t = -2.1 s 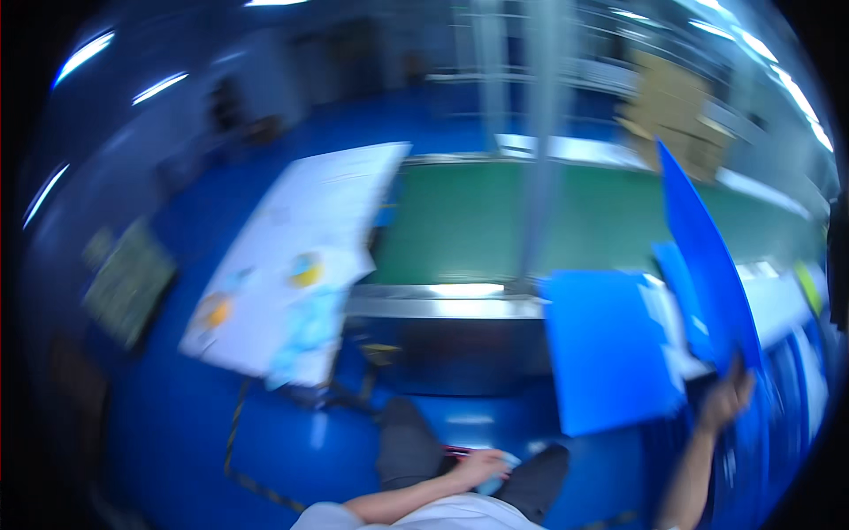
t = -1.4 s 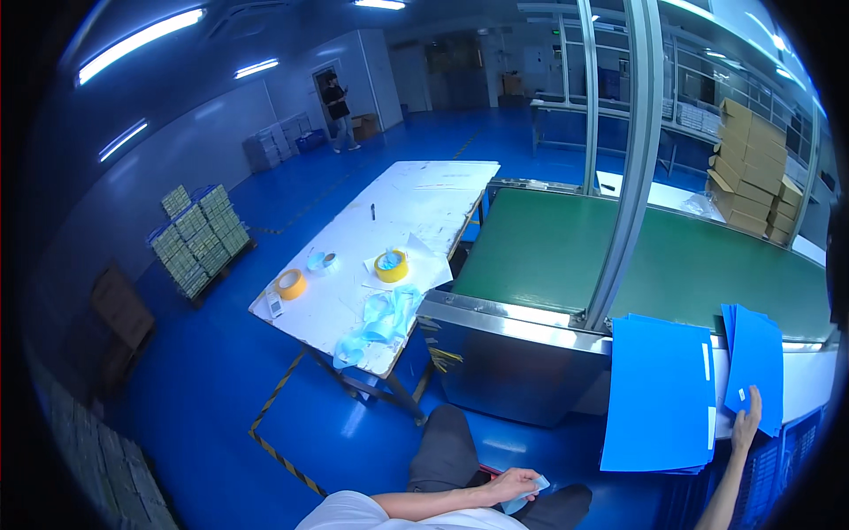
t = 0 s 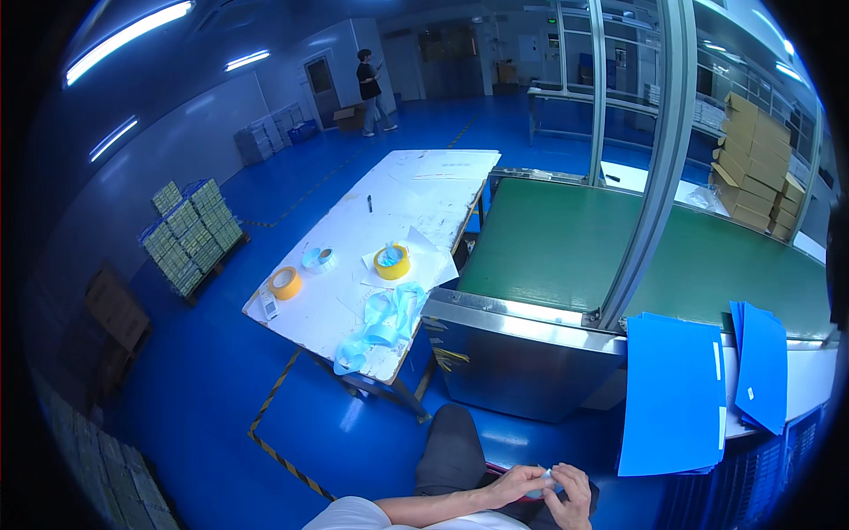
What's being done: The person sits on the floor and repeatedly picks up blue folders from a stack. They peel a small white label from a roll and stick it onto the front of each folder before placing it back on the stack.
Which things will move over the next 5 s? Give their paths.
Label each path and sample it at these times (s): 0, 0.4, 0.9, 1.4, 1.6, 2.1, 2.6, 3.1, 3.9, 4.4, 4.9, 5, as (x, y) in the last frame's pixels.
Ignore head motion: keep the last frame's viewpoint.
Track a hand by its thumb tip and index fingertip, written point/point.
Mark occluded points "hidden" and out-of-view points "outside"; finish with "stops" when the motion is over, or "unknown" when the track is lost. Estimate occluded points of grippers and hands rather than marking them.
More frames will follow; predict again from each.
blue folder with white edge strips: (673, 395) (673, 395) (673, 395) (673, 395) (673, 395) (673, 395) (673, 395) (673, 395) (673, 395) (673, 400) (755, 329) (793, 282)
small white label: hidden hidden hidden hidden hidden hidden hidden (628, 460) (656, 431) (636, 455) (760, 399) (782, 382)
left hand: (547, 482)/(552, 485) (546, 482)/(551, 487) (545, 486)/(548, 489) (542, 490)/(552, 486) (542, 491)/(551, 489) (544, 491)/(549, 493) (541, 493)/(549, 490) (534, 493)/(542, 492) (527, 494)/(531, 497) (530, 495)/(537, 496) (533, 494)/(542, 493) (536, 492)/(545, 493)
right hand: (551, 491)/(556, 474) (550, 486)/(555, 476) (553, 485)/(556, 478) (548, 486)/(553, 477) (546, 488)/(551, 478) (552, 485)/(552, 479) (560, 483)/(558, 478) (636, 460)/(632, 457) (656, 441)/(662, 433) (618, 487)/(644, 455) (748, 430)/(760, 412) (773, 407)/(782, 388)

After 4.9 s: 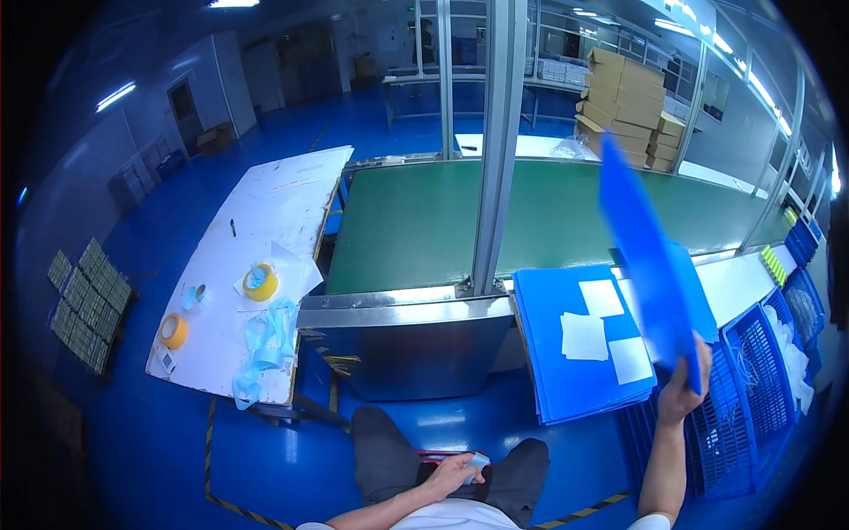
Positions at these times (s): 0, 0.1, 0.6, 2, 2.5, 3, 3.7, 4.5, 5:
blue folder with white edge strips: (647, 258) (682, 207) (670, 286) (666, 287) (666, 287) (666, 287) (666, 287) hidden hidden
blue folder with three white patches: (586, 338) (586, 338) (586, 338) (586, 338) (586, 338) (586, 338) (583, 336) (679, 261) (669, 285)
small white label: (676, 321) (697, 300) (659, 308) (658, 308) (658, 308) (658, 308) (658, 308) hidden hidden
small white label: hidden hidden hidden hidden (478, 453) (570, 377) (563, 385) (671, 288) (658, 307)
left hand: (475, 470)/(485, 466) (478, 467)/(487, 465) (469, 463)/(475, 456) (473, 461)/(480, 455) (472, 464)/(480, 457) (474, 470)/(481, 464) (478, 472)/(485, 469) (480, 463)/(486, 452) (476, 459)/(484, 446)
right hand: (673, 354)/(680, 334) (695, 325)/(698, 305) (658, 334)/(657, 313) (496, 450)/(496, 438) (485, 458)/(485, 450) (574, 390)/(575, 384) (553, 430)/(566, 387) (671, 318)/(667, 295) (558, 437)/(549, 424)

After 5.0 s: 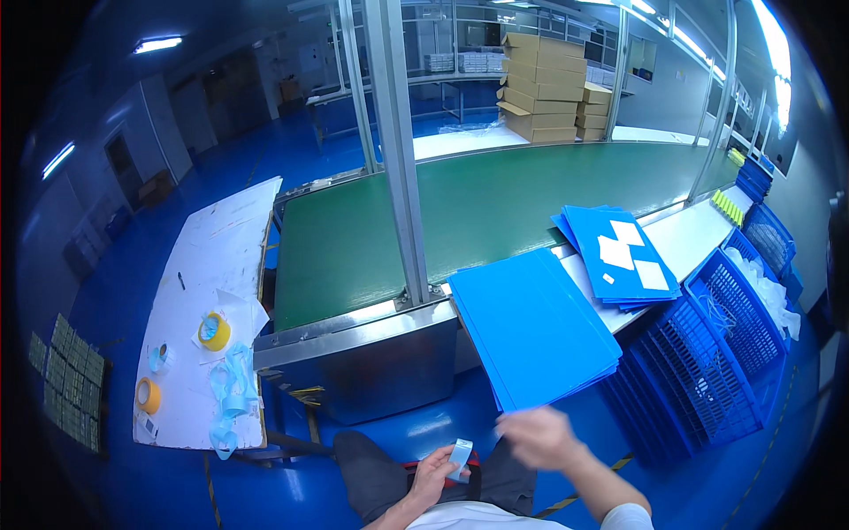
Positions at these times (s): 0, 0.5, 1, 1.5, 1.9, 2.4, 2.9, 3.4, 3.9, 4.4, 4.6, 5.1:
blue folder: (533, 325) (533, 325) (533, 325) (533, 325) (533, 325) (533, 325) (533, 325) (533, 325) (533, 325) (533, 325) (527, 339) (536, 299)
small white label: hidden hidden hidden hidden hidden hidden hidden (453, 459) (532, 361) (527, 373) (526, 386) (565, 330)
left hand: (456, 463)/(462, 448) (453, 468)/(463, 460) (459, 470)/(468, 464) (460, 472)/(468, 467) (461, 473)/(470, 466) (452, 469)/(458, 451) (451, 462)/(456, 455) (451, 468)/(457, 463) (458, 472)/(466, 466) stops
right hand: (526, 429)/(511, 419) (469, 457)/(457, 448) (462, 470)/(458, 456) (462, 465)/(462, 458) (466, 465)/(463, 456) (460, 461)/(459, 448) (460, 463)/(457, 450) (464, 463)/(461, 455) (538, 373)/(537, 367) (527, 411)/(534, 374) (529, 427)/(534, 386) (590, 352)/(576, 335)

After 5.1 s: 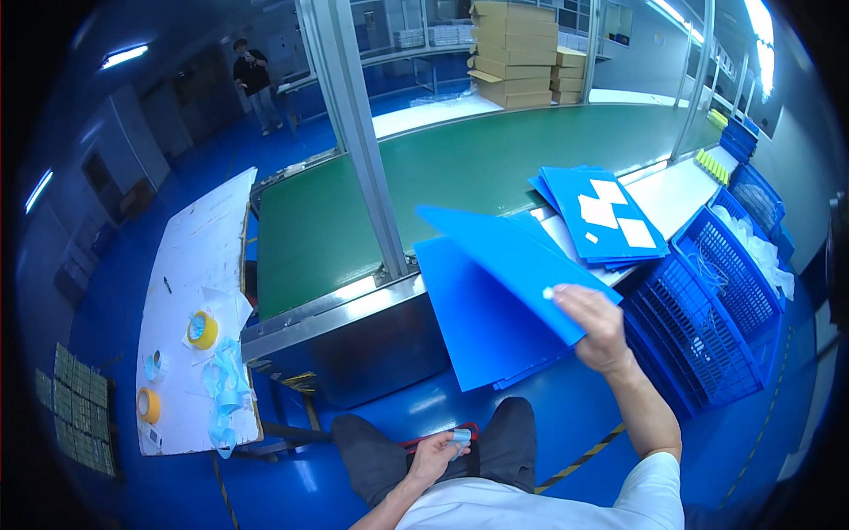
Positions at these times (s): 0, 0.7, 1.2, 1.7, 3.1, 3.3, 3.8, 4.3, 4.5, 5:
light blue label backing strip: (460, 439) (457, 442) (454, 435) (450, 439) (442, 437) (443, 439) (445, 440) (443, 441) (448, 437) (447, 444)
blue folder: (517, 262) (594, 214) stops
blue folder: (488, 325) (488, 325) (496, 304) (505, 299) stops
small white label: (549, 293) (586, 240) stops
small white label: hidden hidden hidden hidden hidden hidden hidden (439, 436) (446, 428) (493, 345)
right hand: (577, 314)/(560, 297) (499, 338)/(494, 303) (494, 393)/(486, 353) (459, 433)/(447, 424) (450, 441)/(449, 434) (453, 437)/(451, 432) (452, 438)/(451, 430) (452, 439)/(452, 435) (462, 432)/(461, 428) (502, 353)/(502, 346)

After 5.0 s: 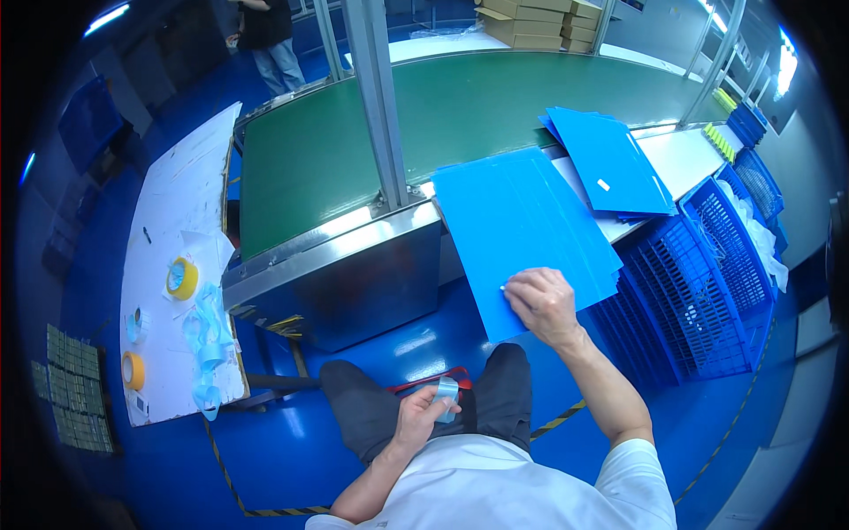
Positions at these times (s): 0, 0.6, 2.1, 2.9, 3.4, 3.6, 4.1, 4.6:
blue folder: (520, 238) (525, 235) (609, 157) stops
small white label: (504, 288) (519, 294) (602, 179) stops
small white label: hidden hidden hidden (452, 379) (465, 360) (523, 279) (519, 284) (523, 312)
right hand: (510, 297)/(511, 290) (534, 330)/(528, 302) (457, 385)/(455, 376) (458, 384)/(453, 372) (481, 355)/(477, 350) (527, 297)/(527, 288) (521, 298)/(526, 282) (524, 354)/(526, 312)

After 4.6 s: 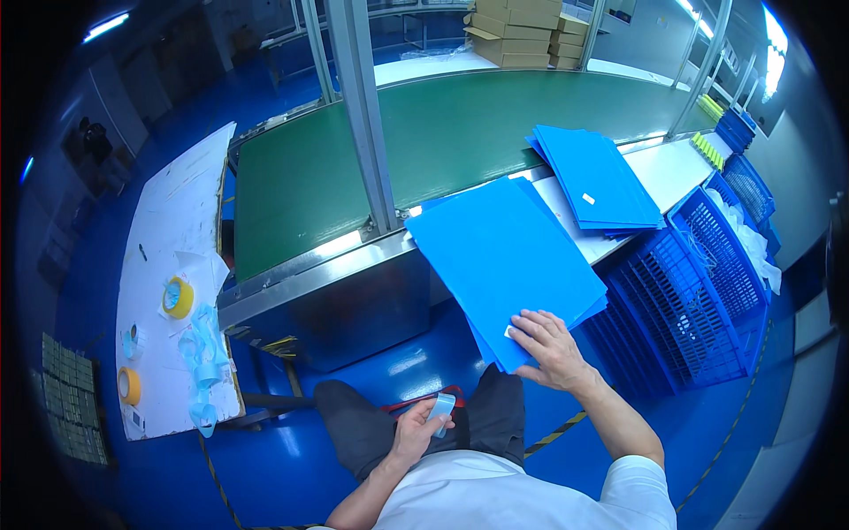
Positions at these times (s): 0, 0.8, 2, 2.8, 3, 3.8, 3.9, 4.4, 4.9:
light blue label backing strip: (442, 411) (445, 403) (444, 407) (449, 409) (449, 409) (429, 406) (430, 408) (423, 410) (424, 410)
blue folder: (504, 265) (597, 174) stops
small white label: (509, 331) (589, 204) stops
left hand: (445, 415)/(446, 402) (452, 407)/(452, 392) (444, 407)/(452, 396) (450, 411)/(454, 394) (450, 414)/(454, 396) (439, 418)/(443, 406) (440, 420)/(444, 408) (427, 417)/(428, 407) (433, 418)/(436, 409)
right hand: (512, 372)/(513, 331) (609, 221)/(598, 200) (451, 409)/(446, 398) (453, 398)/(448, 392) (450, 398)/(445, 394) (442, 414)/(435, 399) stops

